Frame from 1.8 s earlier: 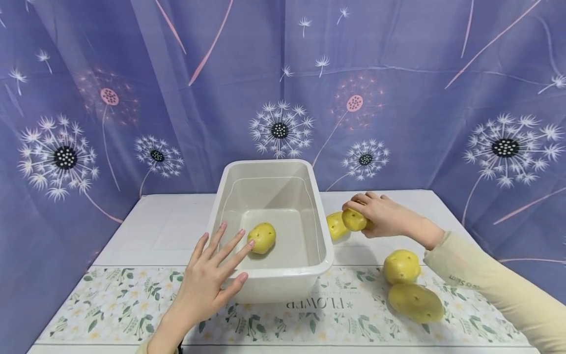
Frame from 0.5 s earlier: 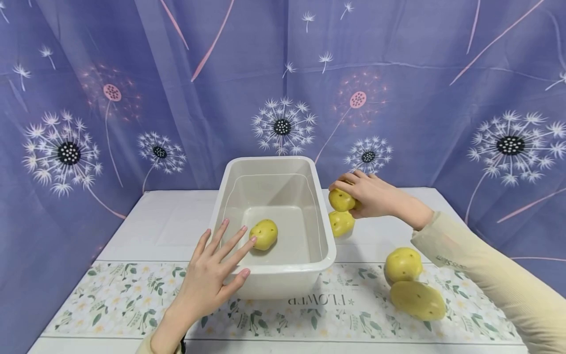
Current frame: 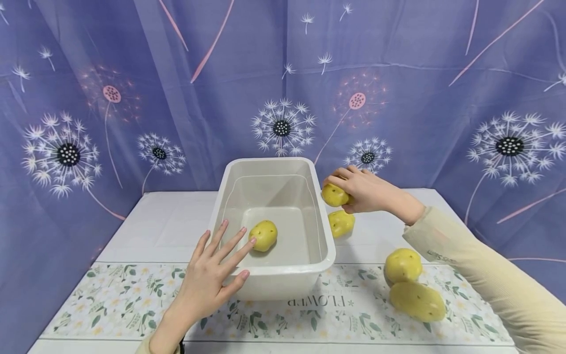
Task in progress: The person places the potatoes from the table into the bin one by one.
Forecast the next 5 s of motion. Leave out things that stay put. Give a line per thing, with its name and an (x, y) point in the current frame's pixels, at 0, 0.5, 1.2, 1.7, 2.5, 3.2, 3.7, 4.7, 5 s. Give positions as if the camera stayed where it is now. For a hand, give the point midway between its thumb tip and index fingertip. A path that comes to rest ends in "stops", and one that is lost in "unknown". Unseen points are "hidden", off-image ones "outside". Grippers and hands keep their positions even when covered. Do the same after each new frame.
yellow potato: (335, 194) (333, 190) (323, 187) (316, 184) (309, 180) (303, 177) (297, 177) (290, 176) (286, 177)
left hand: (255, 256) (256, 256) (251, 250) (246, 238) (256, 243) (255, 244) unknown
right hand: (338, 197) (336, 193) (325, 189) (317, 188) (309, 184) (302, 182) (298, 180) (289, 179) (285, 180)

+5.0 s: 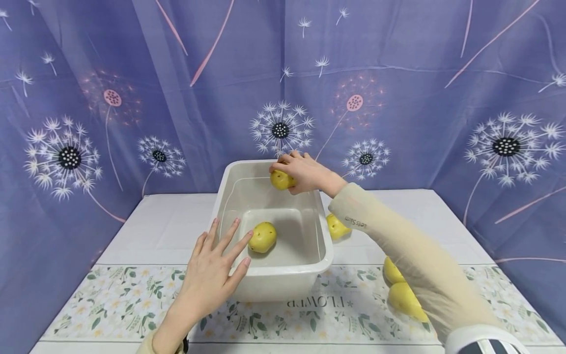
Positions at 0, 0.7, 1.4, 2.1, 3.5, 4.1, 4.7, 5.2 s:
yellow potato: (283, 178) (281, 175) (255, 221) stops
right hand: (283, 181) (282, 178) (283, 176) (289, 177) (300, 180) (305, 183) (311, 184) (313, 186)

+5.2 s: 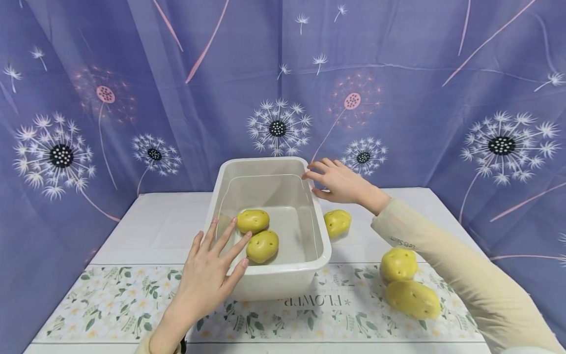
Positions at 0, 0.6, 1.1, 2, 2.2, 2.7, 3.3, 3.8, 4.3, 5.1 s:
right hand: (311, 185) (315, 184) (320, 192) (328, 195) (329, 196) (330, 199) (332, 205) (333, 212) (332, 218) (329, 226)

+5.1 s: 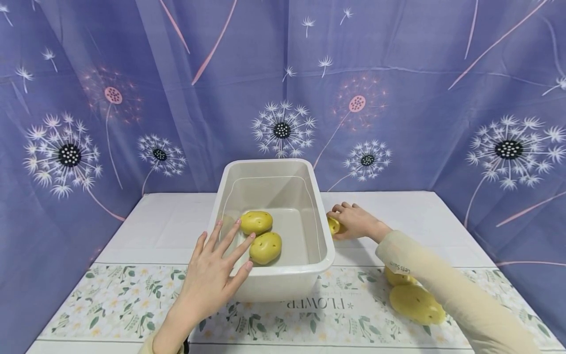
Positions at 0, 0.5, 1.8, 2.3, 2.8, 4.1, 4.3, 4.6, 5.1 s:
yellow potato: (335, 225) (335, 229) (336, 231) (335, 231) (336, 228) (339, 215) (339, 213) (339, 206) (338, 202)
right hand: (333, 228) (333, 232) (333, 233) (333, 233) (337, 229) (340, 219) (340, 216) (339, 210) (338, 204)

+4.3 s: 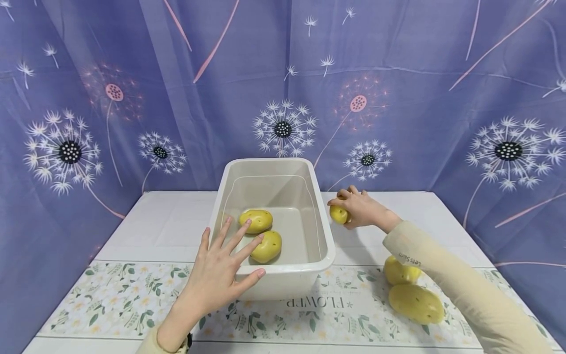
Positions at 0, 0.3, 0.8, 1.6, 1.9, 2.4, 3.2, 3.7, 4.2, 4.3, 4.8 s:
yellow potato: (340, 212) (340, 206) (339, 201) (339, 193) (340, 190) (336, 184) (326, 179) (319, 178) (309, 178) (307, 178) (303, 177)
right hand: (340, 216) (339, 209) (338, 204) (338, 198) (339, 194) (335, 189) (324, 184) (317, 182) (307, 182) (305, 181) (301, 181)

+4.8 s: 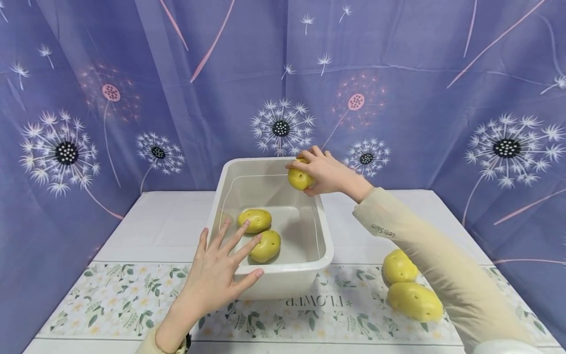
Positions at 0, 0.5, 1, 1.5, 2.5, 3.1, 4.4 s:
yellow potato: (301, 176) (293, 177) (287, 179) (284, 181) (285, 190) (287, 223) (287, 223)
right hand: (299, 180) (292, 181) (285, 183) (282, 184) (283, 194) (285, 191) (297, 192)

